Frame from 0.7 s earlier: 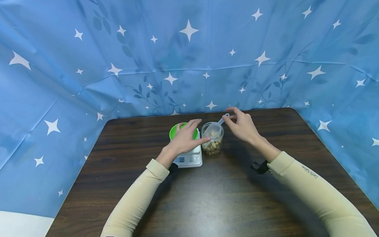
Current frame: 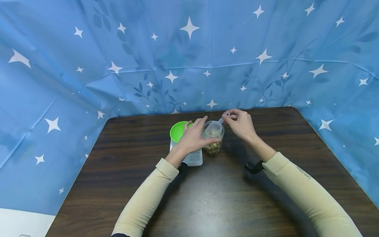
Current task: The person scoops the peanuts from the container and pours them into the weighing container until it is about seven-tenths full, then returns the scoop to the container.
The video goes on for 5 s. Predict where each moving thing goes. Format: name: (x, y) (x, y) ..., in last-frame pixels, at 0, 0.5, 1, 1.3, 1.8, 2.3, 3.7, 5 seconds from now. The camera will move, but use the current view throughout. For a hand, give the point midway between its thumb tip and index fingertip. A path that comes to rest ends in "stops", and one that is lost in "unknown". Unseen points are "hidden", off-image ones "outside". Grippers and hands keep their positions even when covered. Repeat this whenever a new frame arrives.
translucent plastic scoop: (216, 128) (215, 127) (217, 122) (218, 119) (216, 122) (214, 127) (214, 126) (217, 126)
right hand: (226, 115) (226, 112) (226, 107) (227, 105) (218, 114) (214, 119) (219, 111) (225, 109)

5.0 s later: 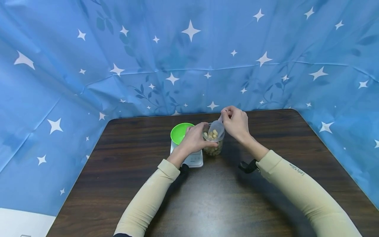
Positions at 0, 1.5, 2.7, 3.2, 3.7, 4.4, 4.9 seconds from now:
right hand: (226, 111) (225, 111) (220, 115) (220, 114) (226, 111) (230, 109) (233, 108)

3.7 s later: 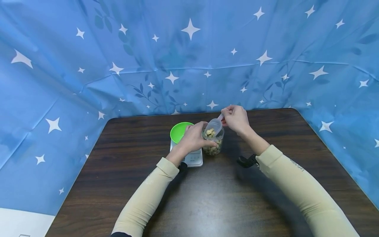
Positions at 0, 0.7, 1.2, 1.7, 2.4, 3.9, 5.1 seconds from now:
translucent plastic scoop: (214, 126) (217, 122) (220, 120) (223, 119) (224, 118) (202, 117) (199, 118)
left hand: (216, 134) (216, 134) (216, 134) (216, 134) (216, 133) (184, 135) (185, 135)
right hand: (226, 111) (230, 108) (233, 108) (237, 108) (240, 105) (217, 102) (211, 99)

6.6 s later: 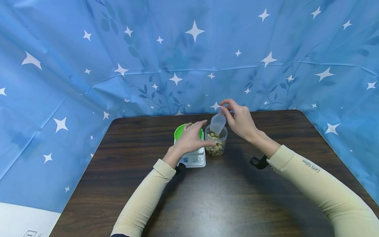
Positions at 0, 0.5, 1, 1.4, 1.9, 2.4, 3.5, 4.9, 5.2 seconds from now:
translucent plastic scoop: (219, 122) (218, 126) (216, 129) (215, 131) (216, 129) (216, 129) (217, 127) (217, 126) (219, 123)
right hand: (223, 106) (218, 117) (215, 122) (215, 123) (218, 117) (218, 114) (220, 111) (224, 108) (229, 105)

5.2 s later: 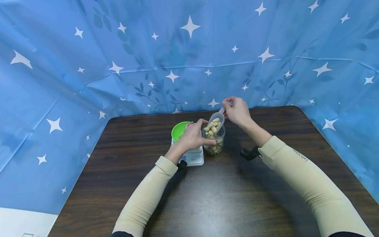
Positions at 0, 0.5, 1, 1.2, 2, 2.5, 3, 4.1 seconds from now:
translucent plastic scoop: (217, 120) (220, 118) (221, 118) (221, 118) (220, 115) (213, 113) (205, 114) (201, 114)
left hand: (215, 132) (215, 132) (215, 133) (215, 133) (215, 131) (203, 128) (189, 131) (186, 134)
right hand: (226, 102) (232, 100) (235, 100) (236, 100) (236, 100) (230, 97) (222, 98) (215, 95)

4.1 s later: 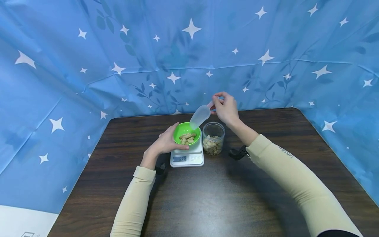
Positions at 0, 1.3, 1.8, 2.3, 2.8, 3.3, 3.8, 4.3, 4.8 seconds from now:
translucent plastic scoop: (202, 115) (217, 119) (214, 126) (214, 129) (215, 129) (214, 131) (214, 129) (211, 126) (213, 126)
left hand: (186, 135) (205, 132) (213, 133) stops
right hand: (215, 96) (224, 101) (214, 116) (211, 121) (212, 118) (213, 117) (216, 110) (216, 109) (220, 107)

